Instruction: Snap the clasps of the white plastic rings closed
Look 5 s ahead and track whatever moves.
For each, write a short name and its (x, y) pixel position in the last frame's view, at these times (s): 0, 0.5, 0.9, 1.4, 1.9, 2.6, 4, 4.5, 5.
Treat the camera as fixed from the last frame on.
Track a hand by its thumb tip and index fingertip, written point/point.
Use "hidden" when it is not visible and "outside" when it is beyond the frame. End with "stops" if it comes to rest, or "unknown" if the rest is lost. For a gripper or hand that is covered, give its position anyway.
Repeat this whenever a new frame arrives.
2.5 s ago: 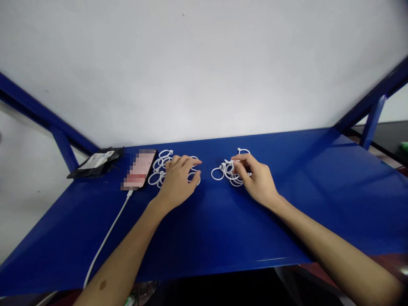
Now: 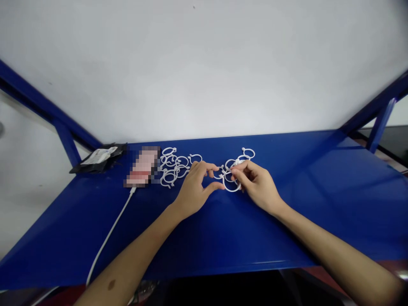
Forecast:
white plastic ring: (231, 182) (227, 190) (227, 197) (246, 162) hidden hidden hidden hidden hidden
white plastic ring: hidden hidden hidden (199, 174) (222, 176) (225, 188) hidden hidden hidden
white plastic ring: (196, 159) (196, 159) (196, 159) (196, 159) (196, 159) (196, 159) (227, 170) (226, 183) (225, 192)
left hand: (224, 182)/(218, 171) (219, 179)/(215, 176) (219, 181)/(216, 179) (204, 176)/(202, 179) (222, 184)/(218, 188) (223, 178)/(212, 179) (220, 178)/(220, 181) (222, 179)/(213, 176) (219, 179)/(214, 190)
right hand: (232, 169)/(232, 173) (226, 180)/(224, 185) (226, 192)/(221, 194) (244, 159)/(241, 153) (229, 174)/(226, 167) (227, 179)/(225, 180) (225, 177)/(224, 174) (229, 176)/(225, 174) (224, 184)/(222, 187)

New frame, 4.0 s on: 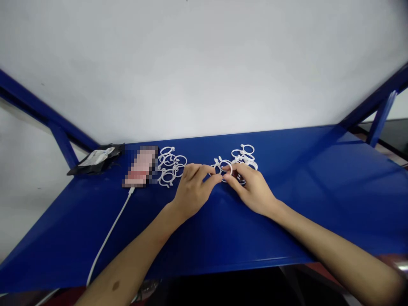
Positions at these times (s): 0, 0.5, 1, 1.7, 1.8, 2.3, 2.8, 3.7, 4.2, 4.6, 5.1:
white plastic ring: (226, 167) (225, 181) (224, 189) (227, 198) (227, 196) (229, 203) (241, 151) hidden hidden hidden hidden
white plastic ring: hidden hidden hidden hidden hidden hidden hidden (181, 178) (181, 190) (195, 184) (218, 177)
left hand: (219, 176)/(220, 179) (221, 177)/(212, 173) (218, 177)/(214, 188) (221, 185)/(222, 189) (222, 186)/(221, 190) (224, 193)/(219, 202) (188, 172)/(182, 165) (176, 173)/(173, 173) (174, 185)/(173, 191) (182, 193)/(185, 190) (197, 181)/(196, 177)
right hand: (225, 175)/(223, 171) (228, 173)/(224, 171) (223, 182)/(221, 185) (227, 188)/(224, 191) (226, 189)/(224, 191) (227, 197)/(228, 201) (242, 154)/(237, 153) (237, 178)/(229, 174) (205, 201)/(199, 189) (202, 188)/(196, 177) (220, 169)/(217, 168)

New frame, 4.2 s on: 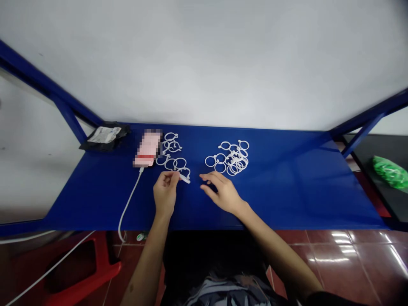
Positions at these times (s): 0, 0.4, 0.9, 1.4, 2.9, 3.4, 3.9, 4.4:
white plastic ring: (184, 175) (196, 173) (215, 170) (213, 174) hidden hidden hidden hidden
white plastic ring: hidden (187, 179) (187, 178) hidden (211, 169) (213, 174) stops
left hand: (178, 171)/(177, 174) (185, 178)/(186, 175) (198, 171)/(197, 167) (214, 168)/(209, 166) (210, 163)/(205, 165) (210, 169)/(205, 165) (210, 168)/(210, 169) (211, 168)/(210, 167)
right hand: (203, 187)/(199, 177) (201, 176)/(197, 167) (217, 164)/(215, 162) (215, 170)/(213, 170) (215, 172)/(213, 164) (217, 169)/(214, 167) (215, 171)/(215, 172) (216, 171)/(214, 172)

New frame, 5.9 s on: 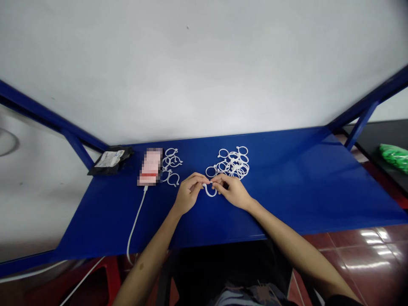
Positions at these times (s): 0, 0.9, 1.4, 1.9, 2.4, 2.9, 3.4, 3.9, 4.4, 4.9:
white plastic ring: (210, 190) (212, 187) (234, 162) hidden hidden hidden hidden hidden hidden hidden
white plastic ring: (176, 162) (176, 162) (179, 167) (211, 184) (211, 189) (210, 181) (211, 189) (211, 188) (235, 159) hidden
white plastic ring: (171, 152) (171, 152) (171, 152) (171, 152) (171, 152) (171, 152) (171, 152) (171, 152) (187, 163) (207, 178)
left hand: (203, 181)/(210, 183) (205, 177)/(203, 176) (183, 170)/(184, 164) (209, 186)/(210, 184) (206, 182)/(208, 179) (204, 179)/(204, 182) (209, 185)/(206, 184) (208, 181)/(206, 182) (179, 150)/(175, 147) (203, 170)/(199, 174)
right hand: (213, 184)/(210, 183) (215, 182)/(212, 182) (231, 165)/(229, 158) (214, 186)/(209, 179) (214, 183)/(213, 184) (212, 189)/(210, 181) (214, 184)/(212, 182) (214, 184)/(210, 184) (231, 163)/(231, 157) (216, 183)/(214, 172)

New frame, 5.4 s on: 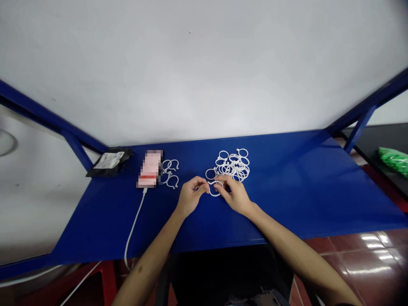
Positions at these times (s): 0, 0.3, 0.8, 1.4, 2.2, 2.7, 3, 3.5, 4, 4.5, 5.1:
white plastic ring: (215, 189) (215, 191) (215, 192) (236, 169) hidden hidden hidden hidden hidden hidden hidden
white plastic ring: (174, 164) (174, 164) (174, 164) (179, 169) (210, 191) (213, 189) (211, 197) (228, 170) hidden hidden hidden
white plastic ring: (166, 164) (166, 164) (166, 164) (166, 164) (166, 164) (166, 164) (166, 164) (166, 165) (188, 165) (215, 184) (215, 192)
left hand: (209, 183)/(208, 188) (212, 188)/(207, 186) (211, 184)/(207, 183) (184, 173)/(185, 172) (203, 183)/(208, 189) (209, 184)/(210, 178) (211, 186)/(209, 183) (178, 169)/(171, 163) (187, 171)/(190, 171) (211, 185)/(209, 176) (213, 188)/(208, 182)
right hand: (216, 186)/(214, 180) (215, 186)/(213, 184) (215, 188)/(212, 188) (232, 168)/(230, 162) (213, 186)/(209, 182) (214, 185)/(211, 183) (213, 193)/(210, 193) (229, 172)/(224, 164) (228, 172)/(225, 166) (220, 180)/(214, 174) (217, 187)/(212, 188)

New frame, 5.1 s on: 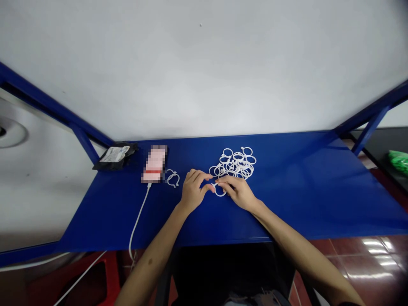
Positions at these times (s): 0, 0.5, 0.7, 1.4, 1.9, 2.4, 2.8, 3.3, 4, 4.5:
white plastic ring: (220, 189) (220, 187) (219, 188) (218, 190) (219, 191) (218, 193) (224, 177) hidden hidden hidden
white plastic ring: (173, 179) (173, 179) (173, 179) (173, 179) (173, 179) (173, 179) (174, 180) (175, 180) (208, 184) (218, 178)
white plastic ring: (169, 175) (169, 175) (169, 175) (169, 175) (169, 175) (169, 175) (169, 175) (169, 175) (198, 184) (211, 176)
left hand: (217, 185)/(212, 179) (217, 184)/(212, 182) (216, 183)/(211, 182) (217, 186)/(211, 184) (218, 189)/(212, 186) (218, 190)/(212, 184) (203, 177)/(201, 173) (178, 189)/(176, 184) (199, 179)/(201, 173) (213, 168)/(211, 176)
right hand: (221, 184)/(216, 184) (220, 181)/(218, 182) (220, 183)/(216, 183) (218, 183)/(218, 186) (217, 185)/(216, 187) (219, 188)/(215, 190) (225, 176)/(221, 174) (234, 167)/(233, 158) (213, 193)/(209, 178) (217, 189)/(217, 182)

